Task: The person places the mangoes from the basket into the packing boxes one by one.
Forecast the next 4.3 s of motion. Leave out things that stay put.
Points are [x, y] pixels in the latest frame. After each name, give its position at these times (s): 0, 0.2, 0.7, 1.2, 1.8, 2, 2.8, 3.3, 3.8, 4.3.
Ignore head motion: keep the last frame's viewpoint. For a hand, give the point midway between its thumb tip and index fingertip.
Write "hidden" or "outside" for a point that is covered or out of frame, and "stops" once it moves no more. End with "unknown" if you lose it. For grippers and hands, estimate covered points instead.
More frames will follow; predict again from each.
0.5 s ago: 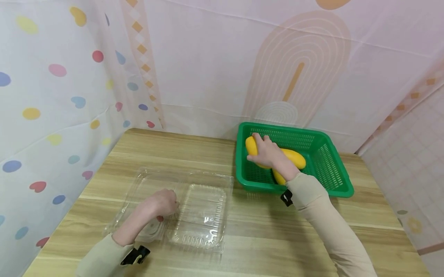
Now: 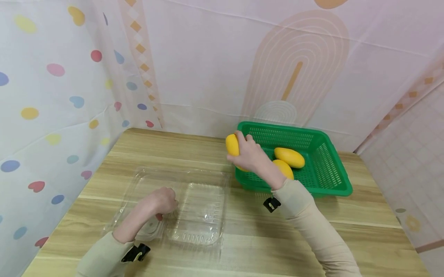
yellow mango: [236, 152] [224, 159] [200, 179] [197, 190] [194, 194] stops
right hand: [221, 144] [209, 150] [186, 170] [184, 180] [181, 184] [181, 183] [185, 171] [223, 154] [260, 158] [266, 164]

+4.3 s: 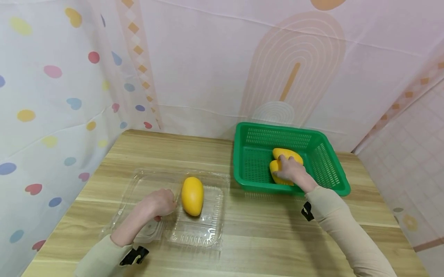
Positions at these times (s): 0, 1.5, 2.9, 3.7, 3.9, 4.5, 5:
yellow mango: [281, 173] [274, 168] [228, 168] [211, 188] [212, 192] [212, 193] [211, 202]
right hand: [265, 164] [255, 159] [211, 162] [196, 178] stops

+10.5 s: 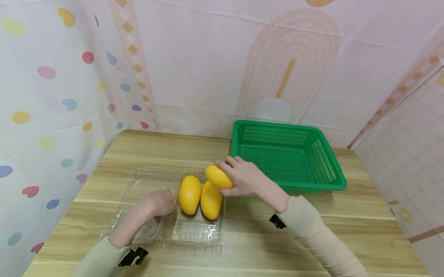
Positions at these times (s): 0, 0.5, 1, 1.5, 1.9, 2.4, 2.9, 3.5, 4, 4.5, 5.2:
yellow mango: [223, 178] [198, 209] [192, 224] stops
left hand: [162, 203] [162, 206] [162, 205] [162, 203] [162, 203] [161, 201] [161, 201] [157, 195] [124, 182] [117, 201] [109, 181]
right hand: [207, 177] [183, 208] [173, 221] [170, 222] [177, 216] [207, 190] [216, 197] stops

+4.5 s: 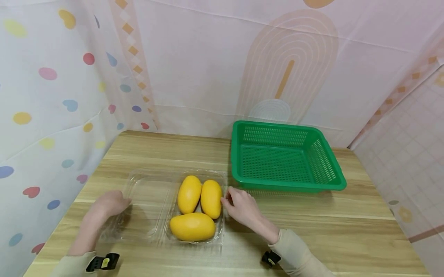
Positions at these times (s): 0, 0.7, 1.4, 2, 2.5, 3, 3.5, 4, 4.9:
clear plastic clamshell box: [171, 209] [169, 205] [181, 202] [193, 205] [193, 207] stops
left hand: [117, 201] [110, 181] [144, 167] [172, 175] [177, 182] [180, 184] [181, 185] unknown
right hand: [214, 199] [214, 200] [215, 199] [215, 197] [215, 198] [215, 204] [214, 188] [214, 172] [213, 175]

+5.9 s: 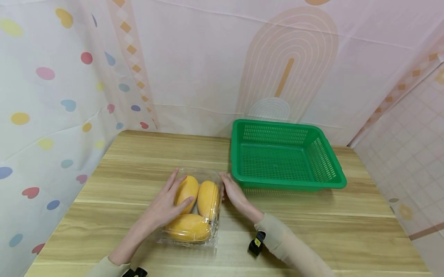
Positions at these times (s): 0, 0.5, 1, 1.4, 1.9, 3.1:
right hand: [211, 177] [209, 198] [207, 229] [204, 245] [203, 244] [209, 233]

